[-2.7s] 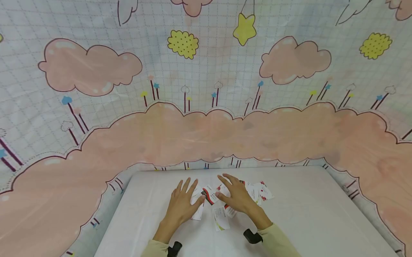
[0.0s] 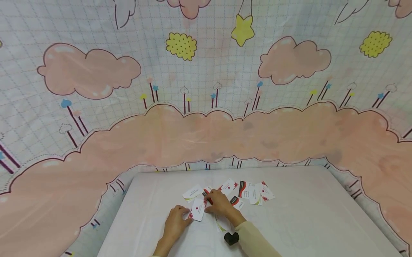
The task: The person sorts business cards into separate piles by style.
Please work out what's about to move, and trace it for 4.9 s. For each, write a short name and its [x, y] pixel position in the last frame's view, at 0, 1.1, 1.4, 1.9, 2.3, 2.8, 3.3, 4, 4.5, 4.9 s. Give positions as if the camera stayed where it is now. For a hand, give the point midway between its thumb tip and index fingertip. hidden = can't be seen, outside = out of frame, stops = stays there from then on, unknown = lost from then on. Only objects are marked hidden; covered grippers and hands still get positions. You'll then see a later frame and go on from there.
white business card with red flowers: [198, 210] [194, 206] [193, 206] [196, 205] [198, 207] [199, 215] [197, 221] [196, 228] stops
left hand: [187, 216] [188, 210] [188, 210] [188, 209] [187, 211] [188, 217] [186, 222] [186, 231] [186, 232] [186, 226]
right hand: [200, 205] [199, 205] [199, 204] [199, 200] [202, 203] [204, 214] [204, 221] [202, 229] [202, 230] [204, 225]

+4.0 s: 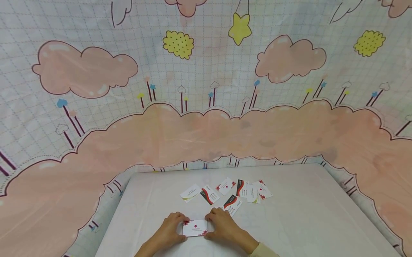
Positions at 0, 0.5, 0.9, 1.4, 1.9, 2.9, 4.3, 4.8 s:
left hand: [184, 230] [185, 231] [185, 225] [189, 212] [200, 200] [211, 182] [215, 189] [216, 191]
right hand: [201, 229] [201, 229] [203, 225] [216, 209] [229, 195] [232, 178] [228, 183] [227, 184]

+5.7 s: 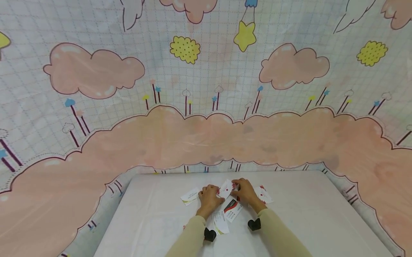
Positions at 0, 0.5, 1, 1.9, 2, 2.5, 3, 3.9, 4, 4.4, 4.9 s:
white business card with red flowers: [226, 188] [225, 185] [224, 187] [220, 191] [220, 192] [217, 195] [213, 201] [204, 212] [203, 213] [198, 218] [197, 227]
left hand: [218, 193] [218, 190] [217, 192] [212, 195] [211, 195] [207, 198] [202, 203] [192, 214] [190, 215] [186, 219] [184, 229]
right hand: [227, 187] [227, 184] [226, 185] [225, 189] [224, 189] [220, 192] [217, 199] [209, 212] [208, 213] [204, 217] [203, 227]

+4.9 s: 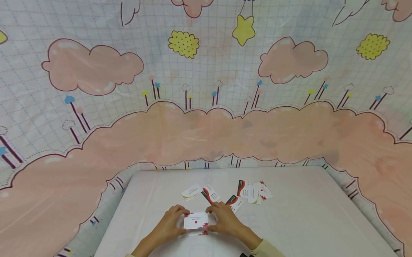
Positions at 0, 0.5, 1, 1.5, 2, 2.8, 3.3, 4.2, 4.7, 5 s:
left hand: [184, 222] [184, 228] [184, 229] [184, 228] [184, 226] [192, 209] [202, 200] [223, 189] [233, 189] [237, 189]
right hand: [202, 220] [201, 226] [200, 227] [200, 227] [201, 226] [214, 208] [227, 200] [248, 191] [258, 186] [261, 187]

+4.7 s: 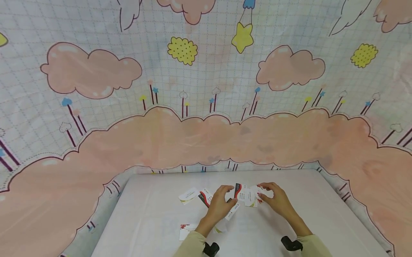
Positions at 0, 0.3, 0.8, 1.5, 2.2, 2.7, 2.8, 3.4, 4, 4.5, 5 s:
white business card with red flowers: [263, 193] [263, 193] [262, 194] [262, 195] [266, 198] [266, 199] [266, 199] [269, 195] [271, 191] [264, 190] [258, 190]
left hand: [231, 193] [235, 194] [239, 192] [242, 192] [251, 195] [254, 198] [254, 197] [257, 195] [258, 190] [253, 188] [247, 186]
right hand: [255, 190] [258, 191] [259, 194] [261, 198] [267, 201] [267, 203] [266, 203] [271, 199] [273, 194] [266, 192] [260, 193]

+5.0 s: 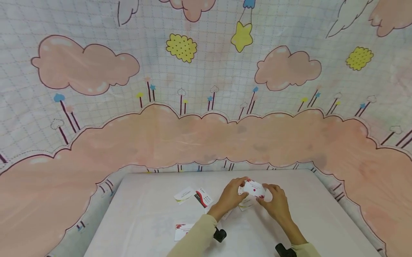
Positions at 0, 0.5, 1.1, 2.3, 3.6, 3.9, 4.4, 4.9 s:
white business card with red flowers: [254, 188] [247, 192] [233, 194] [210, 209] [192, 225] [190, 228] stops
left hand: [244, 185] [236, 189] [221, 192] [196, 207] [178, 226] [176, 229] stops
right hand: [256, 192] [248, 195] [237, 197] [216, 211] [198, 227] [196, 229] stops

